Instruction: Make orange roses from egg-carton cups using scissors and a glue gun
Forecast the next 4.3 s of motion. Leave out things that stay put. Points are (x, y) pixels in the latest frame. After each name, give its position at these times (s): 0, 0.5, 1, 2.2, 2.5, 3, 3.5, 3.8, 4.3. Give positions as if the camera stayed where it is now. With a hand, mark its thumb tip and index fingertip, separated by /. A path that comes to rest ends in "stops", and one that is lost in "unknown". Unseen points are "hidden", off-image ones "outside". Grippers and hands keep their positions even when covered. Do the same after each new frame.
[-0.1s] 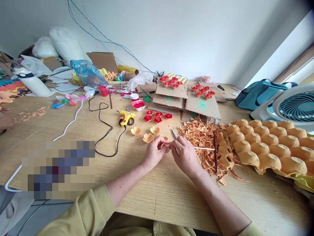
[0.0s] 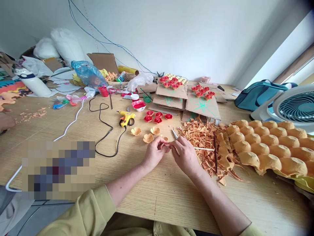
thin wooden stick: (198, 148) (198, 150) (200, 148) (202, 158) (201, 160) (202, 157) (202, 155) (201, 151) (201, 152)
left hand: (171, 146)/(167, 145) (170, 146)/(168, 146) (171, 145)/(167, 145) (164, 141)/(167, 142) (165, 144)/(167, 143) (169, 148)/(170, 147) (170, 147)/(169, 148) stops

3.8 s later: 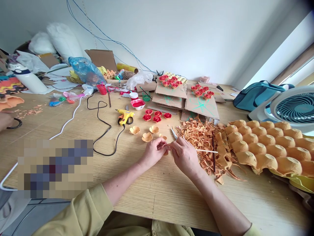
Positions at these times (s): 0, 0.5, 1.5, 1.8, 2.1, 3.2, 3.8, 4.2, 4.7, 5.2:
thin wooden stick: (200, 150) (200, 151) (199, 151) (199, 151) (199, 151) (198, 151) (198, 150) (198, 150) (197, 150) (202, 156)
left hand: (171, 146)/(168, 148) (170, 146)/(167, 148) (169, 144)/(165, 147) (169, 145)/(168, 147) (167, 144)/(167, 146) (168, 143)/(168, 145) (168, 144)/(169, 145) (169, 143)/(168, 144) (168, 144)/(168, 145) (166, 142)/(168, 137)

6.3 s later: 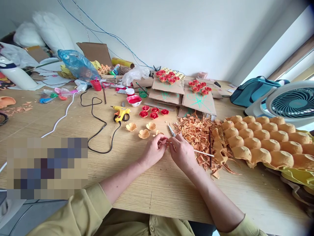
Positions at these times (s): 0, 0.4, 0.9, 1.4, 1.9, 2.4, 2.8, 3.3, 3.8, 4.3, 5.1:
thin wooden stick: (197, 151) (196, 150) (197, 146) (195, 147) (195, 147) (194, 146) (195, 146) (196, 147) (196, 145) stops

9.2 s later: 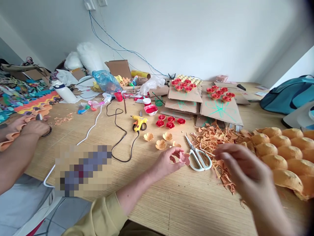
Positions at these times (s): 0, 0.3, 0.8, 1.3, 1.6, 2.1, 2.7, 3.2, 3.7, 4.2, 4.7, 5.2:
pink egg-carton flower cup: (184, 158) (181, 164) (175, 161) (175, 161) (169, 158) (147, 149) stops
orange egg-carton flower cup: (161, 145) (161, 145) (161, 145) (161, 145) (161, 145) (161, 145) (161, 145) (160, 145) (161, 145) (166, 153) (170, 160) (172, 163)
orange egg-carton flower cup: (167, 136) (167, 136) (167, 136) (167, 136) (167, 136) (167, 136) (167, 136) (167, 136) (170, 135) (168, 151) (172, 159) (174, 161)
left hand: (184, 164)/(185, 153) (180, 169)/(183, 157) (170, 165)/(176, 157) (169, 162)/(174, 164) (163, 160)/(165, 162) (144, 152)/(146, 152) (146, 151)/(147, 150) (161, 151)/(161, 140) (162, 150)/(164, 139) (169, 157)/(170, 145) (174, 165)/(176, 153) (176, 173)/(175, 153)
right hand: (230, 184)/(226, 176) (195, 154)/(197, 163) (194, 152)/(191, 154) (186, 151)/(184, 154) (187, 151)/(185, 153) (178, 150)/(176, 151) (177, 151)/(177, 148) (174, 135)/(174, 134) (175, 133)/(175, 136) (173, 146)/(175, 150) (177, 153)/(177, 158) (178, 158)/(180, 162)

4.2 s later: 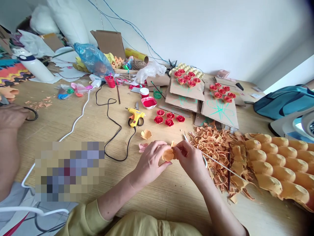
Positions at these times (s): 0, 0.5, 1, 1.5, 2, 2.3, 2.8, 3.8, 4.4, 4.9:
orange egg-carton flower cup: (167, 156) (171, 164) (172, 166) (172, 165) (172, 167) stops
orange egg-carton flower cup: (169, 154) (173, 163) (174, 165) (174, 164) (174, 166) stops
left hand: (170, 160)/(172, 149) (175, 169)/(178, 159) (175, 175)/(175, 155) (178, 174)/(177, 158) (176, 178)/(178, 162) (175, 181)/(179, 163) (176, 174)/(177, 161) (175, 179)/(178, 160) (175, 180)/(178, 159) (176, 177)/(179, 160)
right hand: (174, 148)/(175, 152) (178, 157)/(178, 161) (178, 160)/(180, 165) (179, 160)/(179, 165) (179, 161)/(180, 166) (177, 162)/(178, 166) stops

